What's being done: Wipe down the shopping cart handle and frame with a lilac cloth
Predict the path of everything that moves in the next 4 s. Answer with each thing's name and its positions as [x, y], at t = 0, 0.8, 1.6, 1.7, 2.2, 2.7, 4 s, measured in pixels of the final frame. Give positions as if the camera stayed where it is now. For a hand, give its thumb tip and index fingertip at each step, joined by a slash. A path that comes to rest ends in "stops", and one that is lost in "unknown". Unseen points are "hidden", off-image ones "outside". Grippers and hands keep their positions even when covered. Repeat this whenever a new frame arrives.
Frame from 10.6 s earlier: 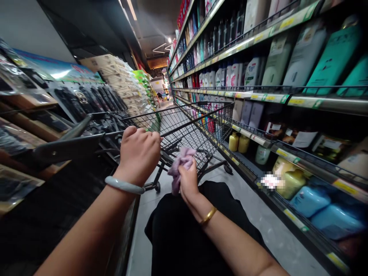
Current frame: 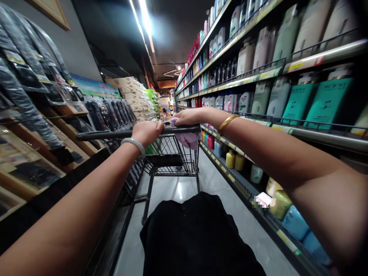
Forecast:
lilac cloth: [186, 134] [186, 124] [187, 121] [181, 123] [175, 122] [179, 124] [193, 139]
left hand: [161, 123]/[156, 131] [173, 125]/[172, 127] [167, 125]/[166, 129] [166, 125]/[165, 129] [168, 125]/[166, 129] [168, 124]/[167, 130] [167, 124]/[165, 133]
right hand: [175, 127]/[174, 126] [193, 131]/[181, 112] [183, 124]/[190, 125] [182, 130]/[186, 127] [175, 126]/[181, 125] [180, 127]/[183, 124] [196, 145]/[191, 143]

